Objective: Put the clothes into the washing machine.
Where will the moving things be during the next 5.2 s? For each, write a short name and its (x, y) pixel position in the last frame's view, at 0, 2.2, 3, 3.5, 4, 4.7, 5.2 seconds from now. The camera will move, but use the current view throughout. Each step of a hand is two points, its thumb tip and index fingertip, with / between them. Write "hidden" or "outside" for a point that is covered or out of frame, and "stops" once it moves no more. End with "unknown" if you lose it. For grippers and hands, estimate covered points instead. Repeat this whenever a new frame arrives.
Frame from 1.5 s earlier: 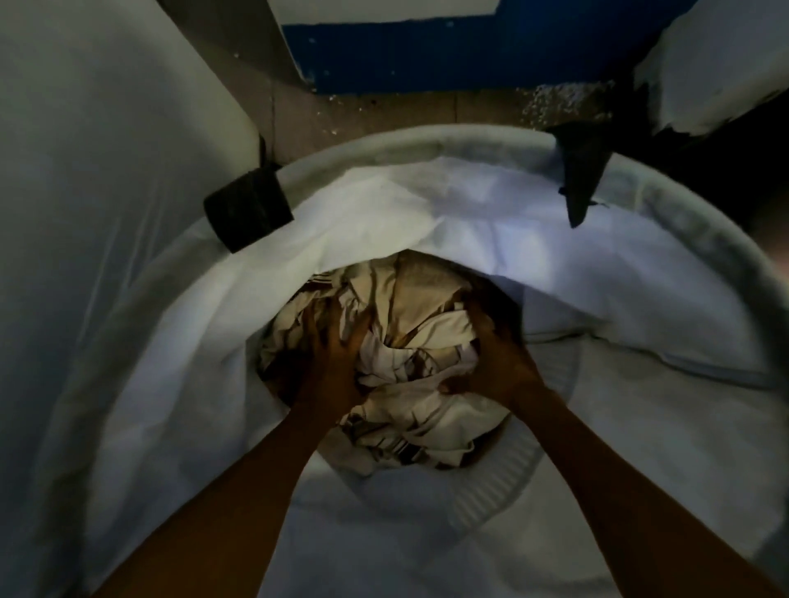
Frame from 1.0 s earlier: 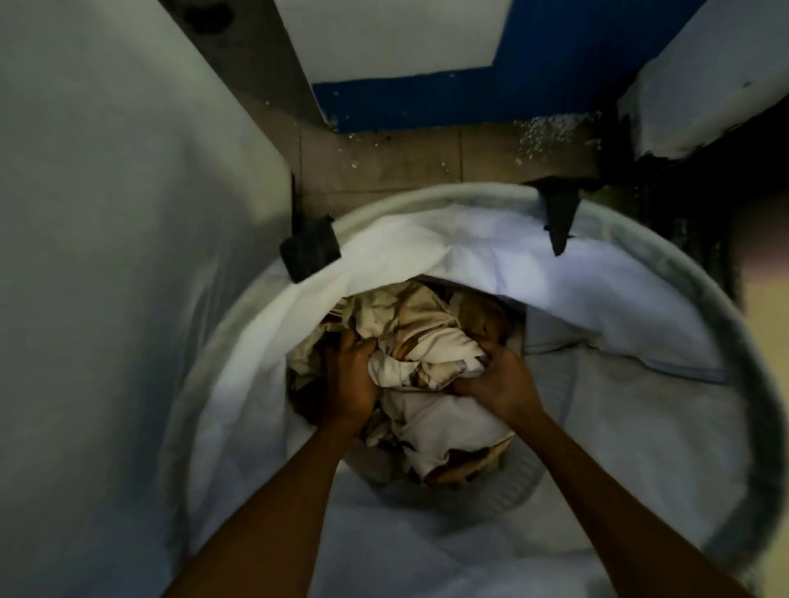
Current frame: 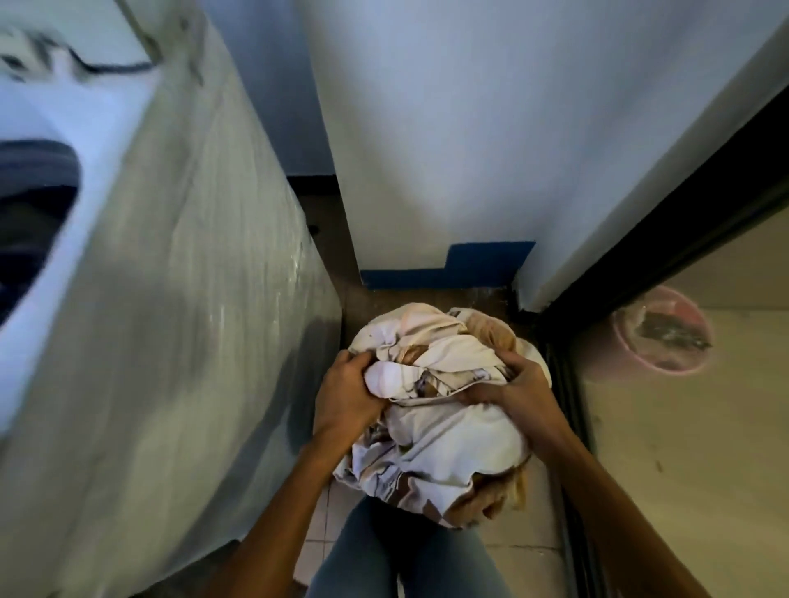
bundle of white and brown laundry: (438, 407) outside outside outside stops
left hand: (397, 381)/(384, 347) outside outside outside/(13, 152) (172, 268)/(201, 199) outside outside
right hand: (455, 393)/(468, 353) outside outside (134, 246)/(196, 239) (200, 268)/(181, 303) outside outside

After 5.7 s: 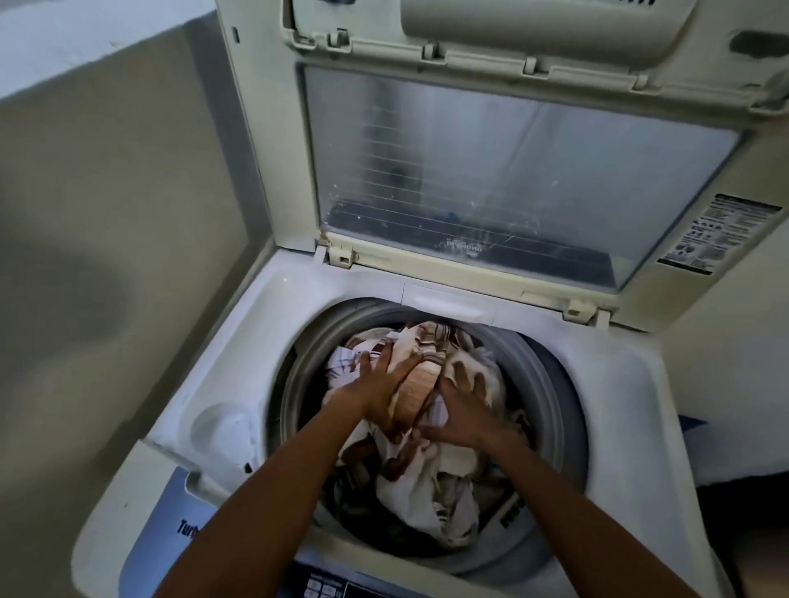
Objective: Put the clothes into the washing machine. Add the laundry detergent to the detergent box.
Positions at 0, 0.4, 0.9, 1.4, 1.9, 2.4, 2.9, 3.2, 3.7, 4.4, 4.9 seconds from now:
white fabric laundry hamper: (688, 585) (688, 585) (688, 585) (688, 585) (688, 585) (688, 585) (633, 551) (643, 548) (645, 546) (595, 542) (623, 550)
left hand: (396, 442)/(418, 352) (390, 434)/(405, 361) (399, 436)/(404, 355) (610, 433)/(630, 354) outside (665, 526)/(672, 482) (571, 521)/(575, 486) (568, 511)/(568, 482) (559, 533)/(552, 501) (526, 541)/(522, 503) (554, 542)/(553, 503)
right hand: (407, 432)/(437, 364) (408, 451)/(427, 376) (446, 445)/(443, 369) (622, 445)/(633, 372) outside (741, 558)/(744, 525) outside/(702, 574) outside/(718, 571) outside/(740, 574) (639, 583)/(662, 563) outside/(687, 575)

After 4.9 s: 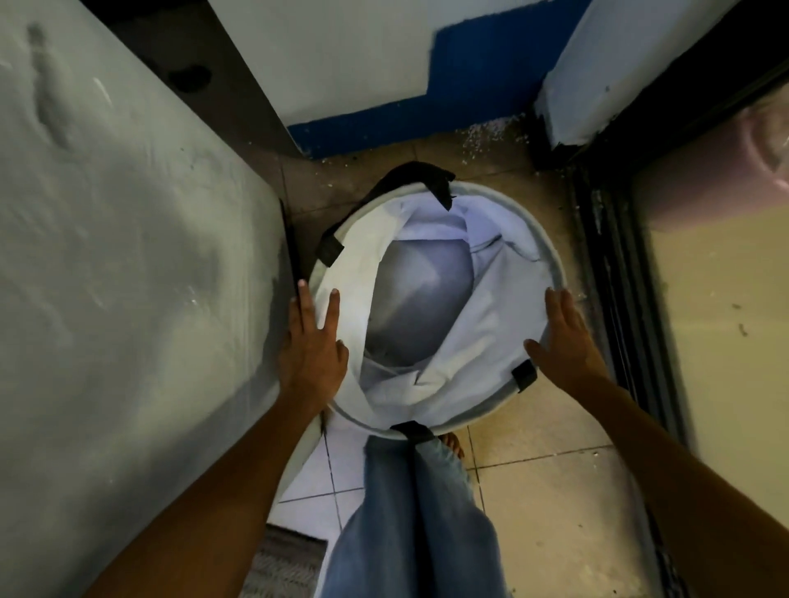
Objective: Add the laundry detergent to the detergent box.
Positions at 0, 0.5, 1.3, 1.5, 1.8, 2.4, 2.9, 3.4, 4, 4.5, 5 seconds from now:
white fabric laundry hamper: (434, 308) (435, 365) (435, 365) (435, 365) (435, 365) (435, 365) (435, 365) hidden hidden hidden hidden
left hand: (350, 337)/(328, 284) (354, 406)/(330, 325) unknown
right hand: (524, 338)/(555, 286) (454, 364)/(472, 292) unknown

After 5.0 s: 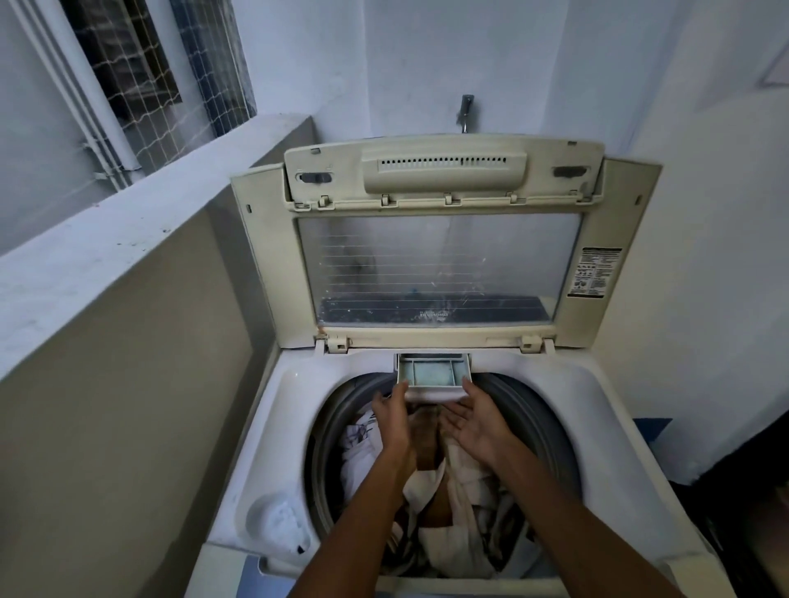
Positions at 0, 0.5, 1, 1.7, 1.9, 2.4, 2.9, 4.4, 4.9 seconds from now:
left hand: (405, 384)/(393, 388) (204, 406)/(227, 384) unknown
right hand: (457, 380)/(449, 394) (336, 345)/(314, 362) unknown

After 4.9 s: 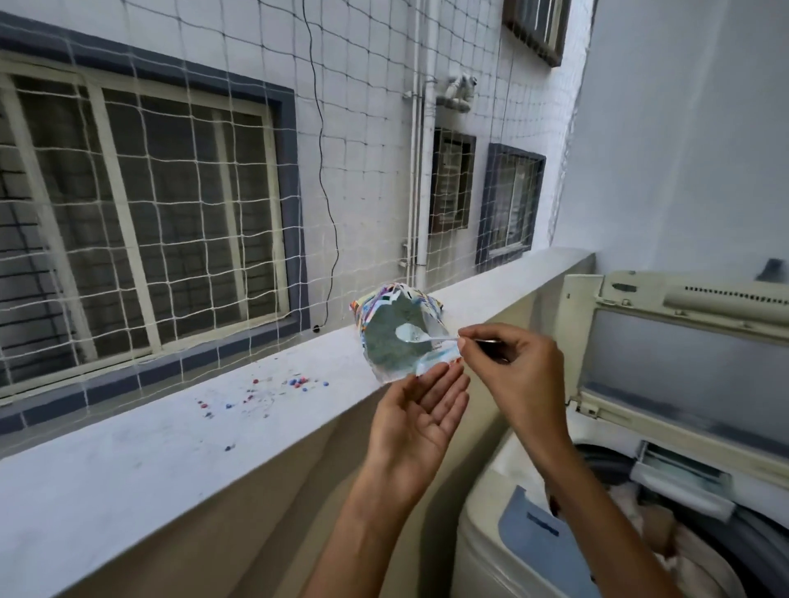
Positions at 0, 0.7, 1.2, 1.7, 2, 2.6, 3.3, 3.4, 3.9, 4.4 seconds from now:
small detergent spoon: (438, 338) (642, 368) (755, 400) (751, 440) (726, 462) (707, 465) (710, 443) (706, 437) (665, 404) (583, 380)
left hand: (425, 376)/(458, 368) (579, 377)/(622, 380) (667, 411)/(705, 417) (657, 448)/(682, 453) (650, 457)/(676, 466) (655, 471)/(680, 484) (650, 448)/(676, 452) (650, 439)/(671, 441) (595, 403)/(622, 401) (505, 371)/(532, 363)
right hand: (463, 339)/(459, 329) (665, 378)/(671, 370) (788, 423)/(786, 410) (780, 469)/(782, 455) (752, 492)/(752, 476) (738, 495)/(729, 481) (739, 465)/(741, 454) (735, 460)/(737, 446) (694, 421)/(693, 409) (605, 387)/(608, 374)

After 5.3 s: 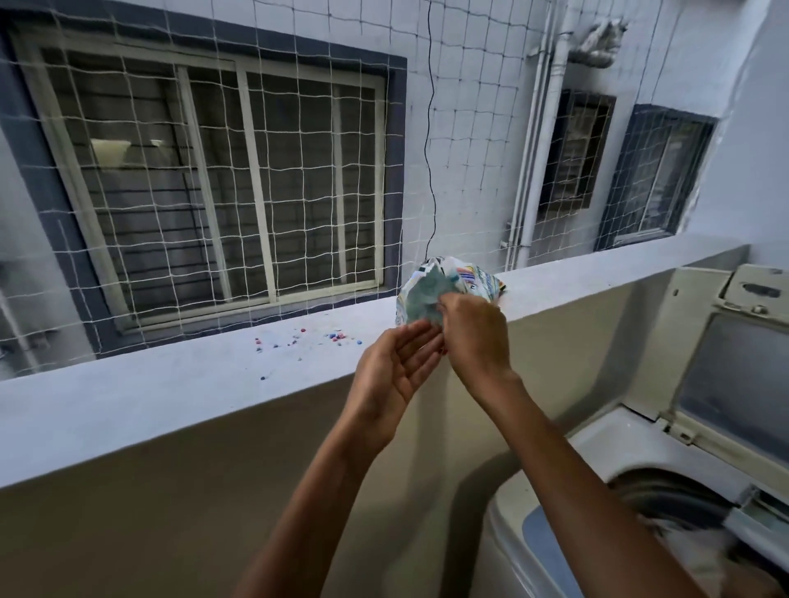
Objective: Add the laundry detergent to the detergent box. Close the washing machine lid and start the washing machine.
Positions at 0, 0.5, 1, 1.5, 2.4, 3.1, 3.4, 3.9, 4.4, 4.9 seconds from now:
white detergent drawer: (762, 528) (762, 528) (762, 528) (762, 528) (762, 528) (762, 528) (762, 528) (762, 528) outside outside
colourful detergent powder bag: (446, 290) (446, 290) (449, 302) (466, 290) (461, 297) (449, 298) (406, 297) (406, 297) hidden hidden
small detergent spoon: (489, 337) (424, 315) hidden hidden hidden hidden hidden hidden hidden hidden
left hand: (411, 330)/(436, 322) (409, 311)/(413, 293) (402, 298)/(415, 281) (444, 273)/(453, 268) (435, 290)/(452, 286) (411, 269)/(418, 254) (485, 257)/(495, 238) outside (754, 576)/(773, 532) (750, 584)/(767, 537)
right hand: (451, 301)/(445, 306) (467, 271)/(481, 261) (482, 301)/(474, 285) (483, 297)/(478, 290) (468, 307)/(461, 306) (466, 295)/(472, 292) (584, 339)/(583, 338) outside outside outside

